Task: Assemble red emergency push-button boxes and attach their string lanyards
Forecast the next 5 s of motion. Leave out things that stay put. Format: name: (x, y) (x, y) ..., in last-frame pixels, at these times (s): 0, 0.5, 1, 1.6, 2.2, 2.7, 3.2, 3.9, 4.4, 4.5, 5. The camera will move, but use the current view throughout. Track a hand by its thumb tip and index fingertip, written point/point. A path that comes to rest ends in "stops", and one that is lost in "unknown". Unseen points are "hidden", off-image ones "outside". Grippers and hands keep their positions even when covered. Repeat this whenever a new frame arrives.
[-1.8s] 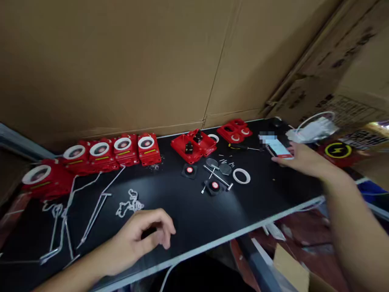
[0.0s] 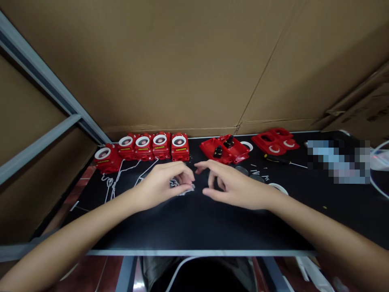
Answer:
white string lanyard: (181, 186) (183, 189) (176, 184) (170, 180) (171, 179) (175, 185) (179, 191) (190, 192) (193, 191) (194, 191) (195, 194)
left hand: (192, 188)/(190, 185) (177, 186)/(178, 192) (162, 183)/(165, 188) (154, 179)/(158, 182) (145, 178)/(149, 185) (163, 188)/(170, 187) (194, 195)/(195, 195) (188, 198)/(190, 203) (191, 197)/(193, 202) (190, 197)/(193, 202) (191, 193)/(194, 200)
right hand: (203, 192)/(195, 174) (208, 187)/(212, 192) (209, 177)/(208, 182) (206, 178)/(202, 177) (209, 175)/(209, 181) (209, 175)/(208, 183) (196, 197)/(197, 205) (276, 156)/(275, 159) (298, 136)/(292, 141) (286, 134)/(279, 139) (253, 154)/(249, 157)

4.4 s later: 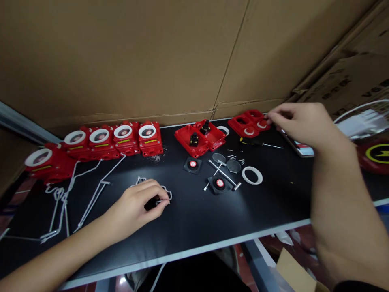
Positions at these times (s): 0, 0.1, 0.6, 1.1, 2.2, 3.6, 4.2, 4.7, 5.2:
red box base with black switch: (191, 141) (191, 141) (191, 141) (191, 141) (191, 141) (191, 141) (171, 138) stops
red box base with black switch: (210, 134) (210, 134) (210, 134) (210, 134) (210, 134) (210, 134) (186, 127) (189, 134) (189, 134)
red box cover with round opening: (243, 127) (243, 127) (243, 127) (243, 127) (243, 127) (214, 127) stops
red box cover with round opening: (258, 121) (258, 121) (258, 121) (258, 121) (258, 121) (230, 123) (232, 130) stops
yellow and black screwdriver: (256, 143) (256, 143) (250, 143) (245, 143) (246, 156) (237, 155) stops
left hand: (164, 199)/(166, 204) (163, 199)/(166, 204) (163, 195)/(167, 201) (164, 195)/(168, 199) (162, 198)/(165, 204) (158, 193)/(162, 198) (157, 194)/(161, 198) (158, 191)/(159, 197) (157, 188)/(158, 193)
right hand: (267, 117)/(262, 123) (256, 117)/(251, 122) (227, 140)/(224, 144) (243, 144)/(238, 145) (234, 151)/(233, 143) (211, 133)/(221, 120) (175, 149)/(170, 126) (238, 148)/(240, 152) (233, 151)/(232, 154)

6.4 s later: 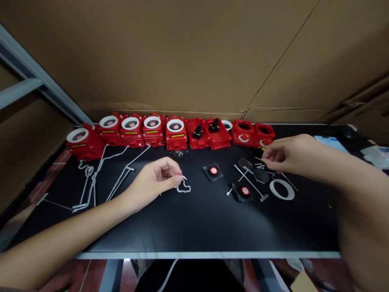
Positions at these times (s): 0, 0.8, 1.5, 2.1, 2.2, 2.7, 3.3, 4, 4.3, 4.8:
white string lanyard: (183, 186) (181, 191) (185, 199) (191, 195) (191, 195) (190, 193) (164, 172) stops
left hand: (185, 180)/(177, 177) (190, 188)/(178, 185) (193, 197)/(186, 192) (194, 199)/(188, 193) (194, 200)/(188, 193) (194, 199)/(188, 190) (192, 198)/(190, 199) stops
right hand: (264, 160)/(265, 163) (196, 201)/(196, 199) (197, 199)/(197, 197) (198, 197)/(196, 196) (197, 198)/(196, 196) (196, 197)/(194, 196) (197, 200)/(197, 199) (196, 200)/(198, 201) (195, 197)/(195, 196) (195, 198)/(197, 200)

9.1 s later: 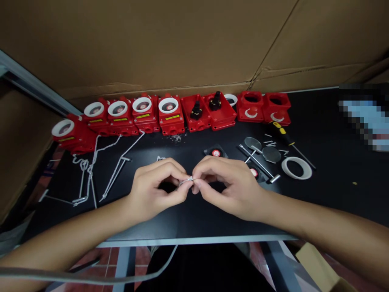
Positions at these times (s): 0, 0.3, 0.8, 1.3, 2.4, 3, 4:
white string lanyard: (162, 159) (159, 162) (181, 178) (158, 161) (177, 182) (175, 182) (177, 186)
small metal pin: (190, 178) (192, 181) (190, 175) (191, 182) (184, 170) (179, 164) (186, 171)
left hand: (192, 183)/(189, 186) (192, 184)/(189, 190) (188, 178)/(190, 176) (187, 182)/(187, 185) (184, 173)/(183, 169) (180, 169)/(177, 166) (190, 177)/(178, 171)
right hand: (195, 183)/(194, 185) (197, 185)/(195, 187) (196, 181)/(194, 183) (195, 187)/(194, 188) (268, 127)/(281, 132) (266, 132)/(277, 131) (185, 182)/(189, 177)

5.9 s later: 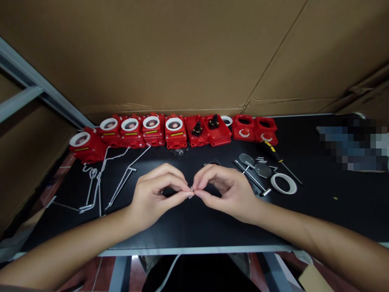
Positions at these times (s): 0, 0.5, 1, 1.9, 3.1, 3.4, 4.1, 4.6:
white string lanyard: (190, 195) (165, 170) (169, 186) (183, 191) (181, 187) (189, 185) (195, 188) (196, 189)
assembled red button box with white ring: (175, 131) (175, 131) (175, 132) (187, 154) (182, 156) (181, 162) (184, 166) (185, 166)
small metal pin: (193, 191) hidden hidden hidden (206, 178) (204, 177) stops
left hand: (193, 192)/(190, 193) (193, 205)/(188, 204) (163, 142)/(168, 127) (186, 154)/(180, 153) (184, 171)/(185, 142) (186, 175)/(182, 145) (188, 176)/(188, 150) (189, 177)/(188, 151)
right hand: (194, 196)/(201, 194) (193, 207)/(198, 199) (199, 190)/(201, 191) (203, 192)/(204, 192) (206, 184)/(218, 179) (205, 181)/(219, 177) (202, 182)/(214, 176) (201, 180)/(210, 177)

